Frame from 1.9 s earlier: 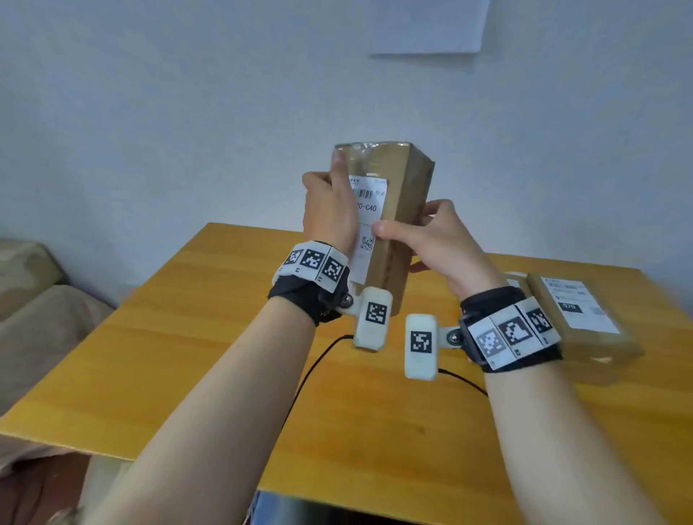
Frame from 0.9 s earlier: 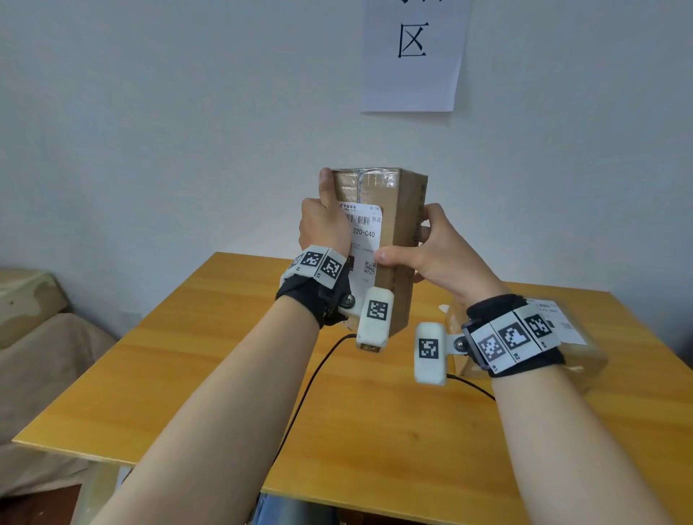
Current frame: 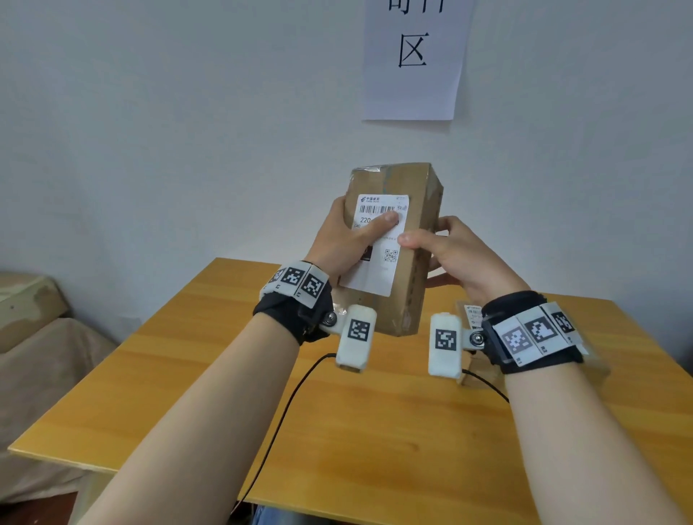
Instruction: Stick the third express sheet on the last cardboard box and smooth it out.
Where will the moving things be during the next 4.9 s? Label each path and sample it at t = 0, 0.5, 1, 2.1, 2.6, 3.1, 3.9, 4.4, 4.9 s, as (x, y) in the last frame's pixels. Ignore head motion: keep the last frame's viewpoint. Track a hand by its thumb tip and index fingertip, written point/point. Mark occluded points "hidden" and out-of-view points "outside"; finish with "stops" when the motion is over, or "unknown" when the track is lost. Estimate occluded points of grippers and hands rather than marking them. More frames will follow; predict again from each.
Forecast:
taped cardboard box with 220 label: (388, 247) (389, 248) (396, 247) (416, 259) (395, 262) (404, 260) (407, 272) (400, 271) (400, 281)
left hand: (393, 214)/(364, 205) (366, 190)/(357, 197) (376, 211)/(357, 203) (411, 252)/(378, 217) (395, 242)/(357, 220) (400, 239)/(381, 219) (397, 249)/(383, 230) (392, 251)/(380, 235) (404, 266)/(391, 243)
right hand: (397, 237)/(420, 228) (398, 244)/(419, 224) (414, 229)/(428, 218) (470, 200)/(462, 224) (462, 202)/(444, 226) (427, 221)/(441, 249) (471, 200)/(482, 230) (408, 236)/(421, 257) (430, 225)/(439, 247)

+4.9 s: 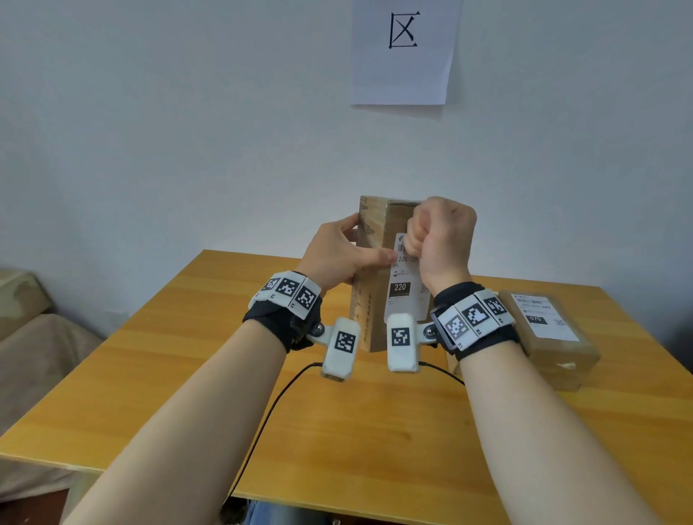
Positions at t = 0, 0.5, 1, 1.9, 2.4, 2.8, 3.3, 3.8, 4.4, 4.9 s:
taped cardboard box with 220 label: (392, 271) (393, 265) (405, 260) (415, 268) (419, 255) (418, 263) (405, 251) (397, 252) (383, 267) (389, 263)
left hand: (395, 256)/(382, 232) (388, 248)/(354, 232) (405, 260)/(364, 241) (387, 244)/(369, 249) (378, 232)/(370, 242) (383, 228)/(378, 244) (366, 222)/(354, 239) (357, 221)/(347, 238) (349, 216)/(338, 225) (362, 211)/(355, 216)
right hand: (422, 213)/(432, 236) (452, 200)/(438, 197) (437, 200)/(439, 186) (383, 203)/(377, 189) (438, 199)/(427, 182) (407, 198)/(393, 180) (472, 191)/(424, 186) (431, 201)/(382, 211) (440, 204)/(404, 223) (422, 218)/(383, 227)

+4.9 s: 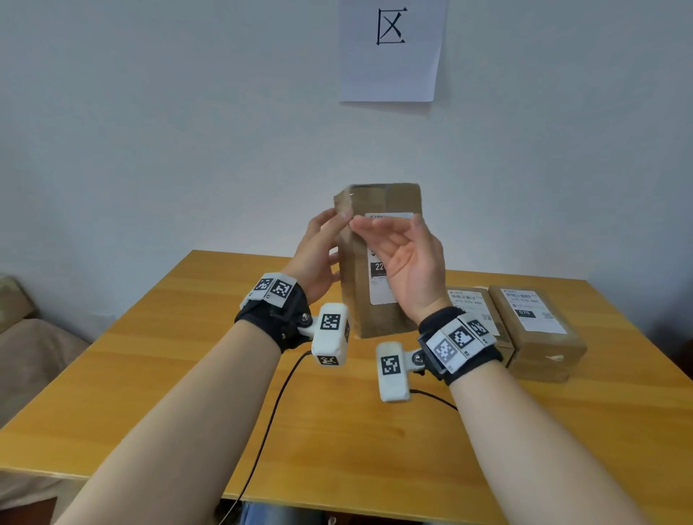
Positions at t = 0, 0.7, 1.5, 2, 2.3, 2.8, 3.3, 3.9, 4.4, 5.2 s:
taped cardboard box with 220 label: (380, 260) (386, 252) (370, 247) (361, 237) (366, 242) (379, 247) (390, 260) (396, 270) (395, 276) (390, 291)
left hand: (352, 208)/(345, 214) (372, 254)/(346, 212) (358, 249)/(328, 220) (363, 245)/(323, 215) (367, 249)/(327, 215) (369, 258)/(333, 218) (387, 262)/(354, 221) (383, 270)/(361, 225) (378, 280)/(360, 231) (368, 289)/(358, 265)
right hand: (412, 215)/(373, 225) (420, 201)/(370, 204) (424, 201)/(386, 202) (406, 210)/(368, 205) (429, 204)/(398, 190) (456, 211)/(442, 198) (430, 189)/(400, 185) (443, 192)/(421, 179) (461, 190)/(444, 176) (413, 254)/(410, 268)

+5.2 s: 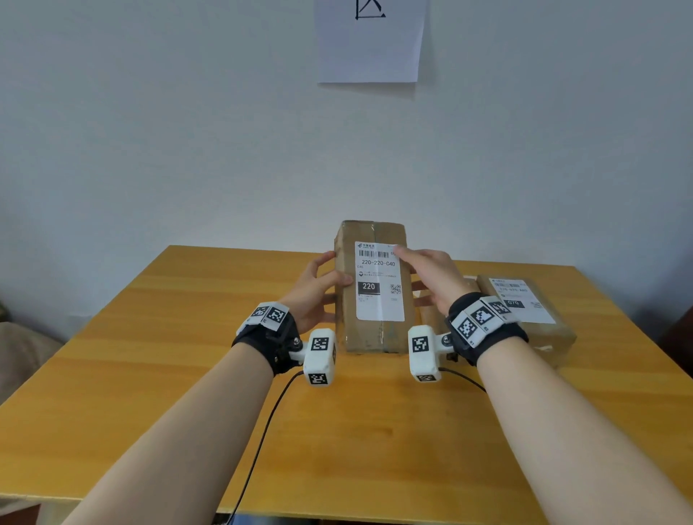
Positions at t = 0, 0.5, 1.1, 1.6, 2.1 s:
taped cardboard box with 220 label: (375, 286) (375, 294) (391, 302) (404, 311) (395, 298)
cardboard box with 070 label: (530, 317) (530, 317) (530, 317) (519, 316) (506, 305)
left hand: (351, 284)/(341, 258) (356, 293)/(347, 260) (371, 288)/(373, 281) (386, 293)/(378, 292) (375, 285)/(367, 283)
right hand: (398, 246)/(396, 261) (399, 257)/(399, 268) (398, 261)/(405, 267) (486, 279)/(499, 286) (487, 287)/(495, 286)

